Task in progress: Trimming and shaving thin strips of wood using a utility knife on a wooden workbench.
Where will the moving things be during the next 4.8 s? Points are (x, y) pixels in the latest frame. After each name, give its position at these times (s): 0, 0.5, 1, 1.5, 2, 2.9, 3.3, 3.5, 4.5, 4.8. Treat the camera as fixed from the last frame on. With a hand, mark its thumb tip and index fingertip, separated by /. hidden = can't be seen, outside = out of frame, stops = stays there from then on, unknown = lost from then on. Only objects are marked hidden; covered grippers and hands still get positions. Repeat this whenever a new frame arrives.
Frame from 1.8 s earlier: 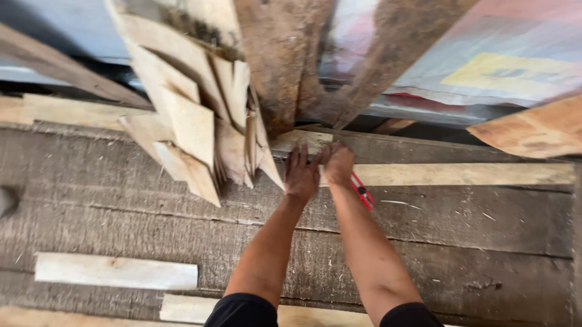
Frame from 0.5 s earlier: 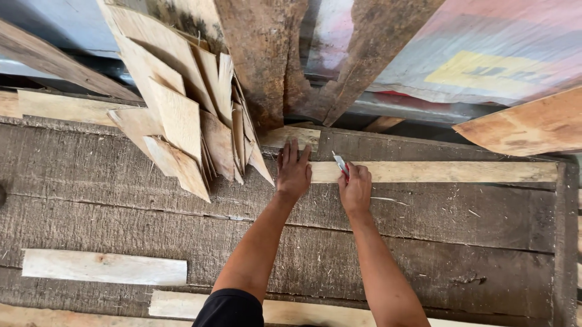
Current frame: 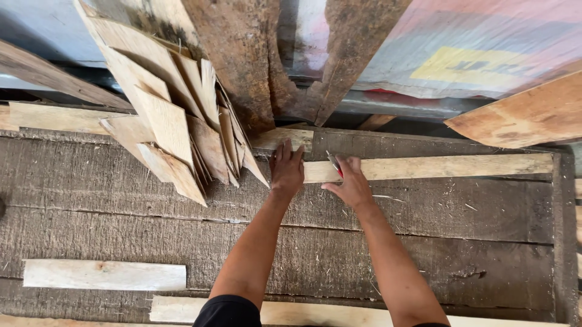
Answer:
red utility knife: (336, 166) (339, 168) (338, 156) (344, 153) (345, 159) (349, 153) (347, 154) (347, 153) (324, 152) (321, 153)
tan wood strip: (422, 167) (423, 168) (420, 159) (419, 160) (421, 160) (423, 155) stops
left hand: (302, 162)/(302, 145) (297, 157)/(295, 143) (295, 155)/(290, 139) (311, 164)/(289, 138) (310, 162)/(289, 136) (305, 160)/(291, 136) (301, 157)/(293, 137) (301, 156)/(293, 137) (296, 156)/(302, 138) (297, 154)/(303, 138)
right hand: (322, 189)/(337, 154) (328, 187)/(338, 158) (328, 172)/(338, 147) (335, 162)/(343, 143) (333, 171)/(340, 147) (336, 162)/(345, 138) (335, 162)/(344, 138) (334, 162)/(343, 138) (323, 161)/(330, 142) (320, 163)/(327, 145)

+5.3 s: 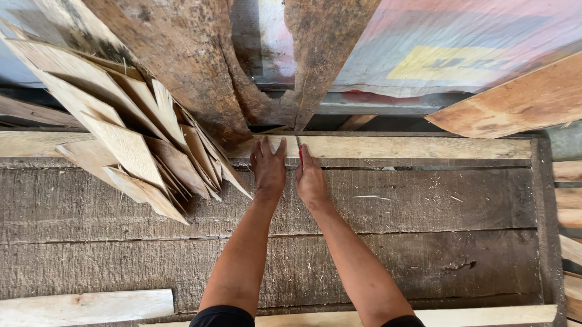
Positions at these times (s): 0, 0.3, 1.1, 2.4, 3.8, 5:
red utility knife: (300, 154) (299, 153) (298, 154) (299, 181) (301, 150) (296, 166)
right hand: (301, 164)/(306, 144) (301, 164)/(304, 145) (300, 161)/(300, 144) (299, 192)/(304, 170) (307, 166)/(307, 146) (294, 183)/(298, 162)

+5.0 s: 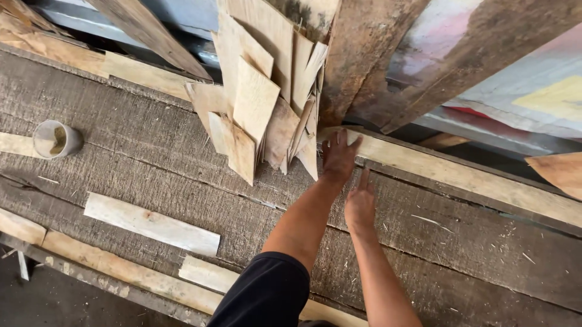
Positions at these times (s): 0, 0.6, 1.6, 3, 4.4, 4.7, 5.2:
red utility knife: (365, 173) (368, 165) (367, 158) (364, 164) (376, 172) (384, 158) (381, 157)
left hand: (351, 152)/(360, 136) (347, 157)/(354, 142) (347, 158)/(354, 142) (349, 158)/(354, 143) (348, 157)/(354, 141) (352, 158)/(354, 140) (344, 138)/(335, 122)
right hand: (356, 188)/(369, 169) (365, 173)/(378, 155) (364, 167)/(374, 152) (357, 178)/(369, 161) (369, 176)/(371, 174) (378, 164)/(385, 157) (374, 164)/(382, 158)

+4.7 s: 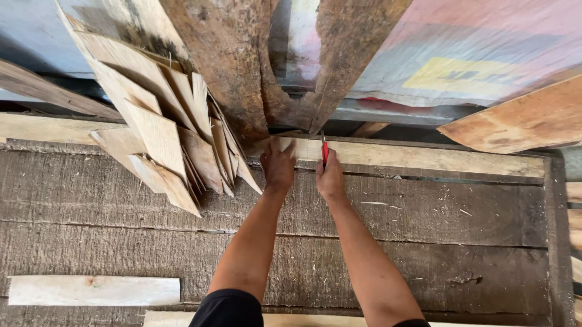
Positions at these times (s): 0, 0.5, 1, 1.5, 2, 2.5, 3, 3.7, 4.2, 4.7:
red utility knife: (325, 151) (323, 150) (323, 150) (324, 152) (340, 217) (365, 296) (358, 319) (358, 324) outside outside
long pale wood strip: (341, 322) (341, 322) (341, 322) (341, 322) (341, 322) (341, 322) outside outside outside outside
left hand: (296, 158)/(293, 141) (282, 141)/(270, 128) (277, 139)/(269, 132) (294, 175)/(295, 167) (305, 236)/(306, 227) (316, 305)/(315, 298) outside/(311, 308) outside/(311, 308) outside/(304, 323) outside/(302, 326)
right hand: (321, 158)/(326, 149) (318, 159)/(324, 151) (320, 159)/(326, 151) (321, 163)/(325, 152) (337, 225)/(343, 216) (363, 303)/(371, 299) outside/(366, 316) outside/(366, 321) outside outside

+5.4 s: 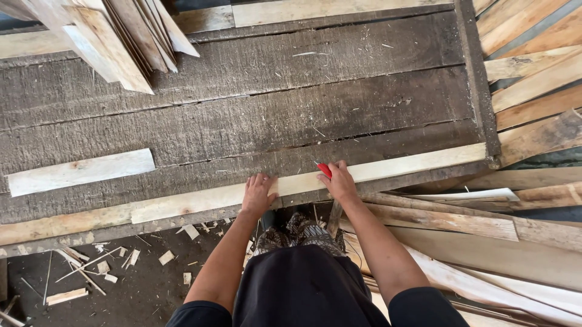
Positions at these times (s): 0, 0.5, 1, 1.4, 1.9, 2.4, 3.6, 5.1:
red utility knife: (324, 169) (314, 168) (291, 186) (290, 188) (289, 189) (287, 189) (286, 190) (291, 201)
long pale wood strip: (307, 183) (304, 183) (298, 190) stops
right hand: (317, 176)/(327, 168) (310, 172)/(317, 167) (288, 193)/(293, 176) (288, 201)/(296, 178) (288, 203)/(296, 180) (286, 204)/(294, 182) (285, 206)/(291, 181) (289, 220)/(297, 196)

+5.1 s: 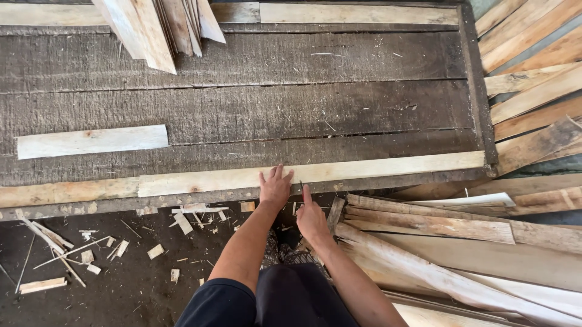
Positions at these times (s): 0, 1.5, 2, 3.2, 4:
red utility knife: (303, 190) (298, 178) (299, 190) (316, 169) (312, 168)
left hand: (288, 185)/(291, 171) (288, 184)/(290, 173) (290, 185)/(290, 173) (279, 186)/(269, 170) (289, 178)/(275, 176)
right hand: (301, 208)/(308, 186) (296, 192)/(303, 170) (297, 205)/(304, 182) (311, 177)/(318, 163) (303, 179)/(315, 167)

